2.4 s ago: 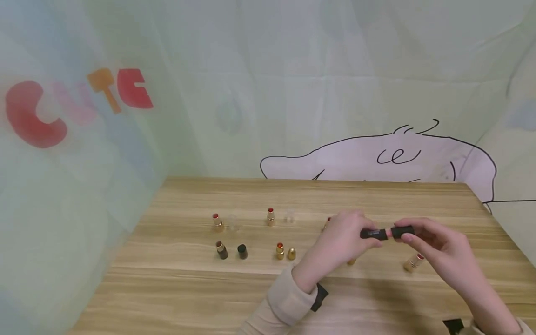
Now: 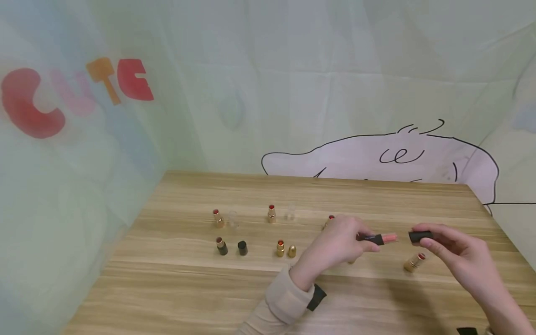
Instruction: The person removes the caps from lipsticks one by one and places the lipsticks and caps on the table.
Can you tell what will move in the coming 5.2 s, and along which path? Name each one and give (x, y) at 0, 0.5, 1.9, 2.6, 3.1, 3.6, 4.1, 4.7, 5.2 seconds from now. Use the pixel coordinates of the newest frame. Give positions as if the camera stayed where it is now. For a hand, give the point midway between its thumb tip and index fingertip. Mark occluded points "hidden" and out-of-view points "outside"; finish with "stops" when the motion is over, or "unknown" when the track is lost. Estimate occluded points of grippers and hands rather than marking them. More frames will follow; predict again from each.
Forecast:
pink lipstick in black tube: (378, 239) (380, 230) (392, 221) (392, 226) stops
black lipstick cap: (420, 236) (424, 232) (410, 224) (409, 226) (406, 229) (404, 232) stops
left hand: (367, 245) (370, 236) (380, 227) (377, 232) (376, 233) (377, 233) (376, 234) (374, 233) (387, 245)
right hand: (405, 233) (408, 228) (392, 222) (388, 228) (385, 232) (384, 234) (387, 233) (400, 238) (418, 235)

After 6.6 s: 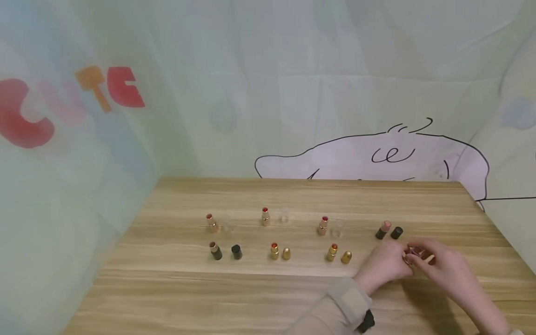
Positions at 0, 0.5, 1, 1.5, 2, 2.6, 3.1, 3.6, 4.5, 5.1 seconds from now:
clear lipstick cap: (414, 252) (413, 252) (413, 251) (418, 252) (422, 255) (423, 257) (424, 259) (433, 256) (460, 253) (455, 257)
right hand: (394, 249) (395, 250) (396, 248) (407, 245) (413, 247) (413, 250) (412, 253) (419, 253) (443, 248) (436, 254)

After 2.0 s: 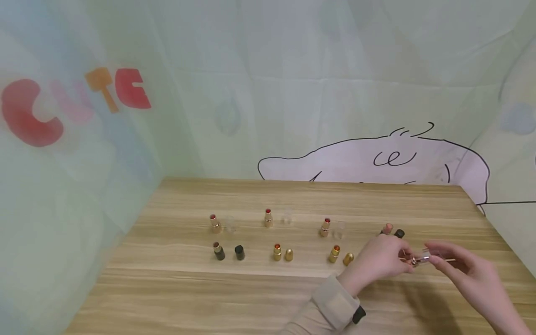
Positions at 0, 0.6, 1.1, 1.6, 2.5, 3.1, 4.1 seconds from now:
clear lipstick cap: (424, 257) (424, 259) (426, 261) (435, 258) (461, 255) (456, 259) (433, 270)
left hand: (401, 264) (402, 267) (400, 271) (397, 273) (390, 266) (396, 263) (390, 264)
right hand: (415, 248) (415, 252) (414, 255) (420, 255) (444, 250) (437, 256) (413, 264)

